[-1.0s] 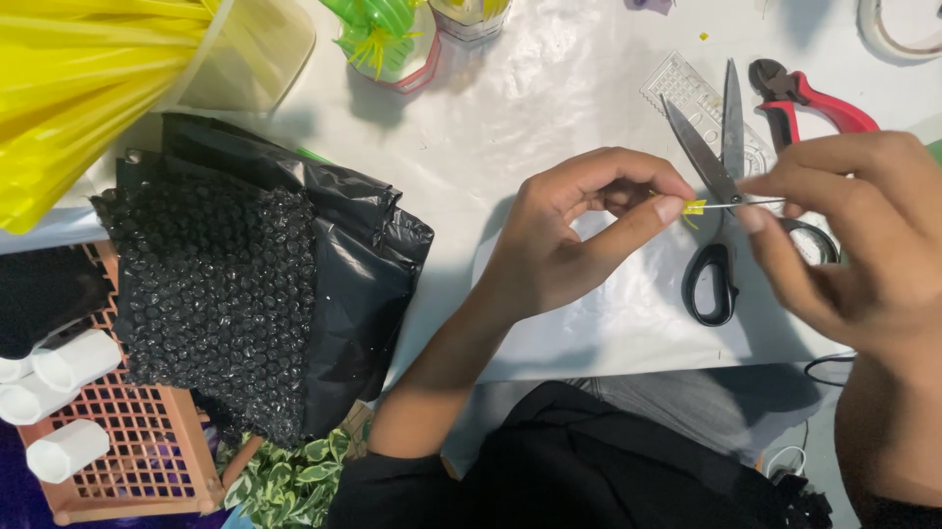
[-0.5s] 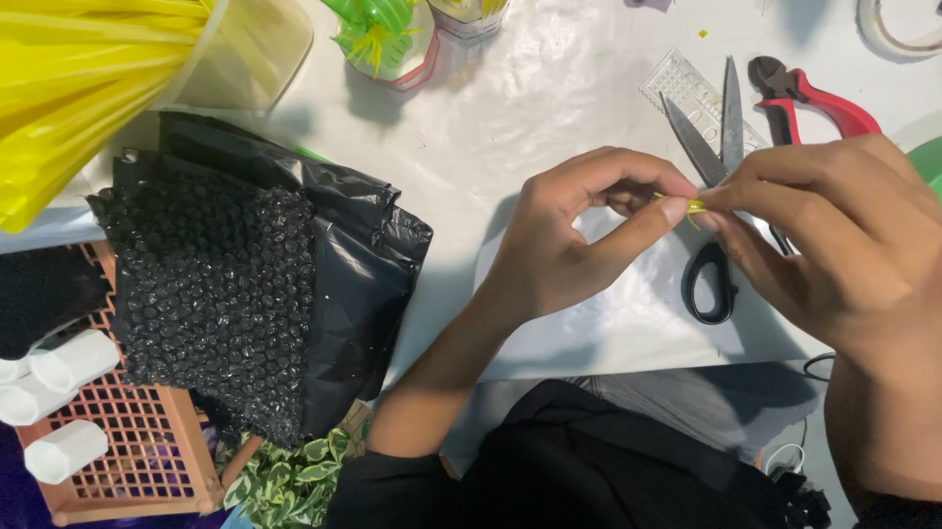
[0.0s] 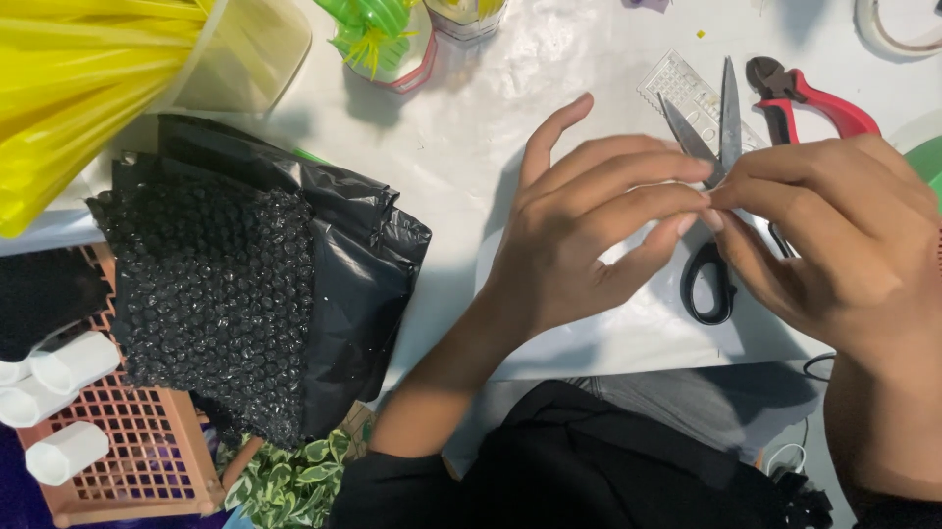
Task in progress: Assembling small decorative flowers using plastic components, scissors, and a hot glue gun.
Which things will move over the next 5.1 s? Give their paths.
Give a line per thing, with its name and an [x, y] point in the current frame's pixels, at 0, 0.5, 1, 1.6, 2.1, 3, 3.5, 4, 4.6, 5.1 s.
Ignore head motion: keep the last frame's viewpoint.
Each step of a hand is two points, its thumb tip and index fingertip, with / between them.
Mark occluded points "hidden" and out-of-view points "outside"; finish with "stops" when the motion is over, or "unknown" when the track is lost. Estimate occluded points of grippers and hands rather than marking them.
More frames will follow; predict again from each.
yellow fringed plastic flower on thin wire: [690, 208] [689, 209] [696, 206] [696, 206] [697, 208] [688, 217] [702, 214] [706, 220] [691, 227] [693, 220]
left hand: [686, 209]/[698, 205] [680, 203]/[683, 210] [676, 197]/[677, 212] [677, 201]/[678, 214] [673, 203]/[678, 216] stops
right hand: [712, 193]/[726, 196] [719, 196]/[733, 202] [728, 193]/[741, 195] [733, 189]/[744, 197] [719, 203]/[739, 189] [715, 200]/[733, 205] [723, 207]/[730, 197] [720, 205]/[736, 204] [714, 215]/[727, 210] [726, 204]/[744, 209]

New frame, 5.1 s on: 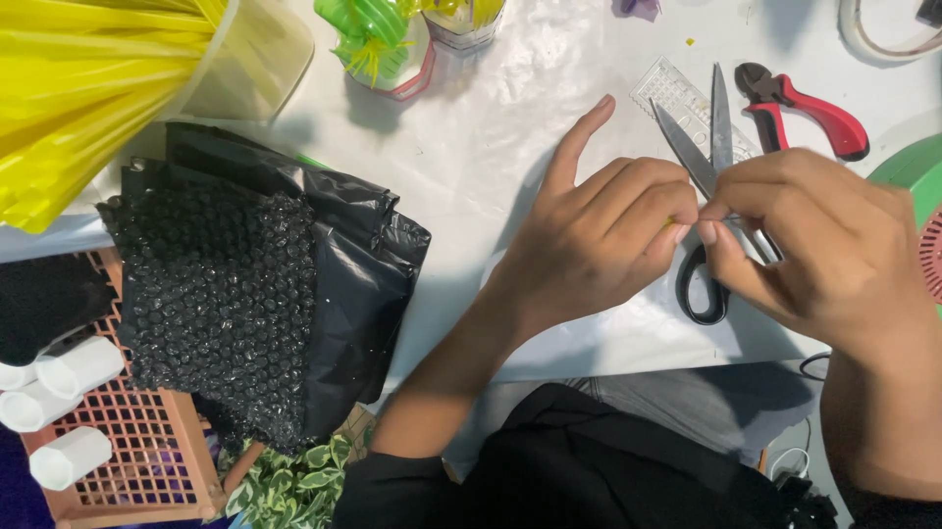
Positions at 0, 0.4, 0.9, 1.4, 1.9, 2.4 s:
yellow fringed plastic flower on thin wire: [681, 220] [677, 210] [688, 190] [692, 182] [684, 185] [701, 187]
left hand: [669, 200]/[671, 222] [673, 196]/[673, 207] [639, 209]/[635, 143] [682, 198]/[682, 194] [679, 192]/[679, 188] [648, 216]/[676, 178]
right hand: [714, 205]/[731, 209] [706, 211]/[718, 193] [718, 196]/[711, 199] [712, 194]/[703, 198] [703, 194]/[700, 189] [720, 187]/[716, 198]

